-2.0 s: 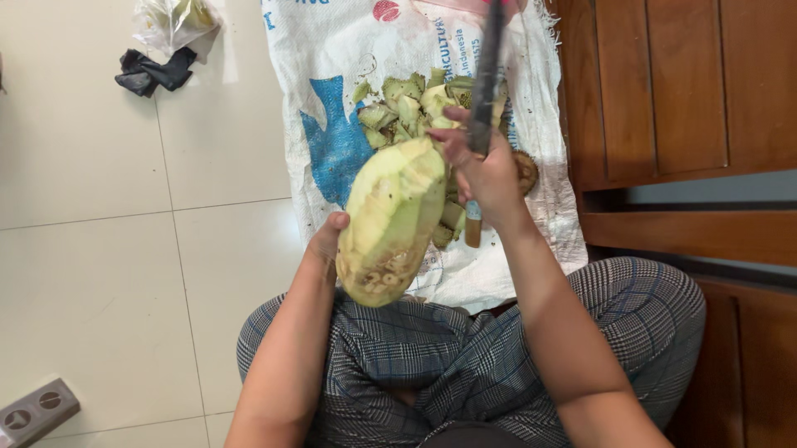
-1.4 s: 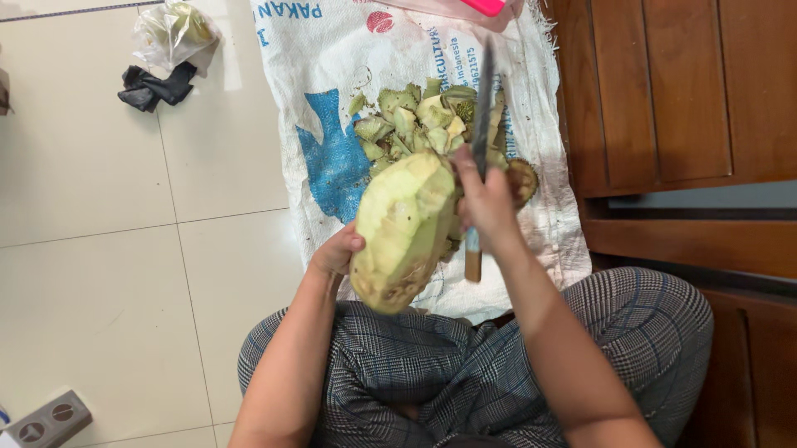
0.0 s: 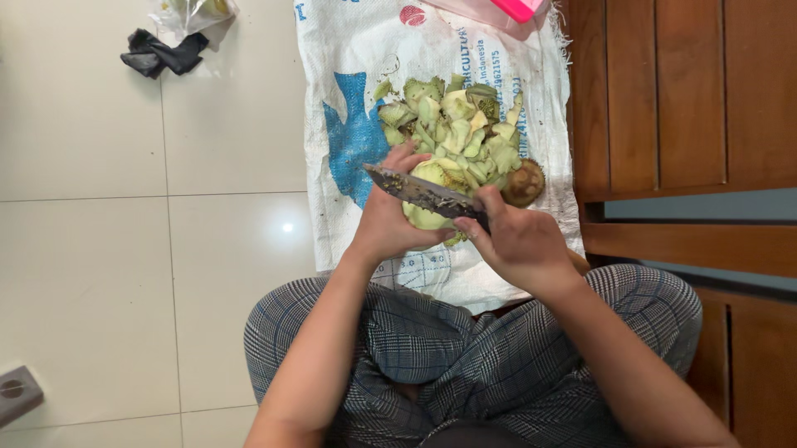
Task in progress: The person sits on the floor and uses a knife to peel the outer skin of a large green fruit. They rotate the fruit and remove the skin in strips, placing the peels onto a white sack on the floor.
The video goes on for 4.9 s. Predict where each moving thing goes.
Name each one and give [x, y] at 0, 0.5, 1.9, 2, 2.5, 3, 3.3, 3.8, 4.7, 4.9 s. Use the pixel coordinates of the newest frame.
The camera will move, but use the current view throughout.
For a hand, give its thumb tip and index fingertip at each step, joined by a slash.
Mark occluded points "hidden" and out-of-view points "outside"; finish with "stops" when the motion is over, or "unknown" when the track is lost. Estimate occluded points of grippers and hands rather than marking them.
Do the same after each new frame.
large peeled green fruit: [428, 199] [433, 197] [444, 201] [439, 199] [436, 201] [427, 200] [423, 197] [437, 192] [412, 194] [413, 194]
knife with wooden handle: [467, 209] [480, 214] [493, 209] [486, 201] [481, 185] [477, 171] [479, 176] [471, 166] [450, 219] [431, 202]
left hand: [451, 235]/[424, 156] [457, 225]/[423, 157] [455, 229]/[422, 165] [453, 228]/[419, 165] [448, 231]/[418, 164] [438, 233]/[405, 165] [440, 248]/[401, 159] [436, 238]/[413, 141] [424, 227]/[394, 156] [427, 230]/[397, 158]
right hand: [461, 224]/[480, 201] [471, 228]/[492, 203] [484, 216]/[508, 209] [480, 212]/[504, 207] [477, 198]/[495, 201] [495, 186]/[497, 201] [486, 189]/[499, 199] [483, 181]/[473, 171] [441, 229]/[467, 213] [425, 214]/[453, 203]

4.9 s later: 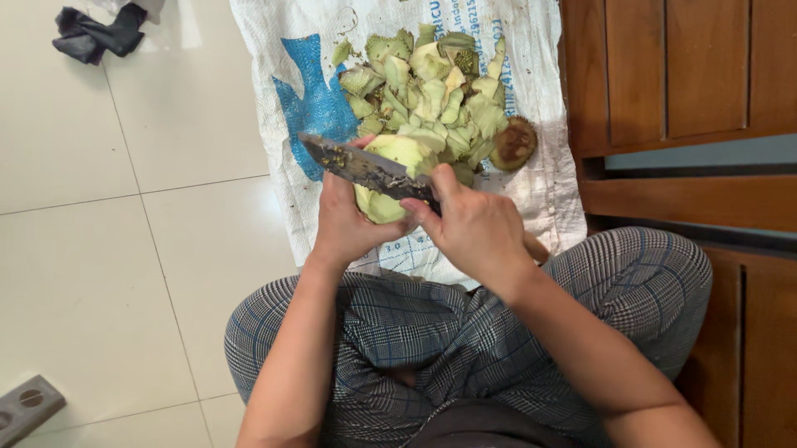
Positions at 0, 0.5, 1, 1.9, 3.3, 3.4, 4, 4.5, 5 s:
large peeled green fruit: [394, 180] [390, 182] [392, 188] [375, 185] [375, 185] [380, 184] [388, 193] [391, 193] [392, 184]
knife with wooden handle: [413, 189] [412, 171] [434, 168] [404, 196] [407, 171] [416, 173] [422, 174] [435, 159] [448, 160]
left hand: [413, 219]/[370, 142] [412, 219]/[365, 146] [406, 221]/[364, 145] [391, 225]/[339, 138] [387, 217]/[340, 142] [392, 220]/[348, 145] [397, 230]/[359, 152] [397, 234]/[363, 153] [404, 237]/[354, 131]
right hand: [407, 205]/[439, 187] [409, 189]/[439, 171] [437, 186]/[461, 177] [407, 211]/[431, 198] [410, 184]/[433, 168] [421, 188]/[439, 173] [427, 185]/[440, 175] [436, 148]/[439, 137] [435, 166]/[431, 171]

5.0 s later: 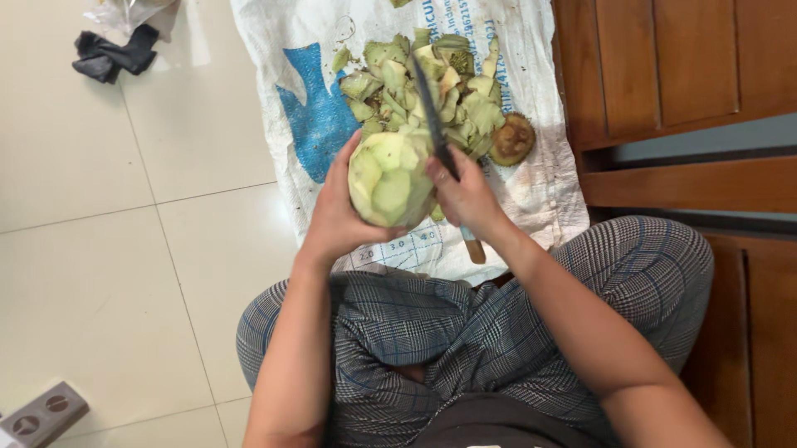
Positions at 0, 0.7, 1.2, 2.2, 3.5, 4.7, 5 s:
large peeled green fruit: [391, 180] [397, 175] [410, 175] [408, 195] [413, 194] stops
knife with wooden handle: [445, 156] [454, 140] [465, 134] [442, 170] [432, 177] [448, 176] [461, 175]
left hand: [404, 232]/[353, 131] [427, 206]/[351, 143] [436, 200]/[372, 129] [391, 180]/[410, 146] [405, 190]/[400, 133] [404, 182]/[404, 130] [403, 195]/[405, 130]
right hand: [432, 161]/[429, 168] [441, 137]/[451, 165] [455, 138]/[452, 159] [459, 175]/[472, 165] [434, 193]/[449, 162] [444, 194]/[460, 160] [457, 194]/[474, 157]

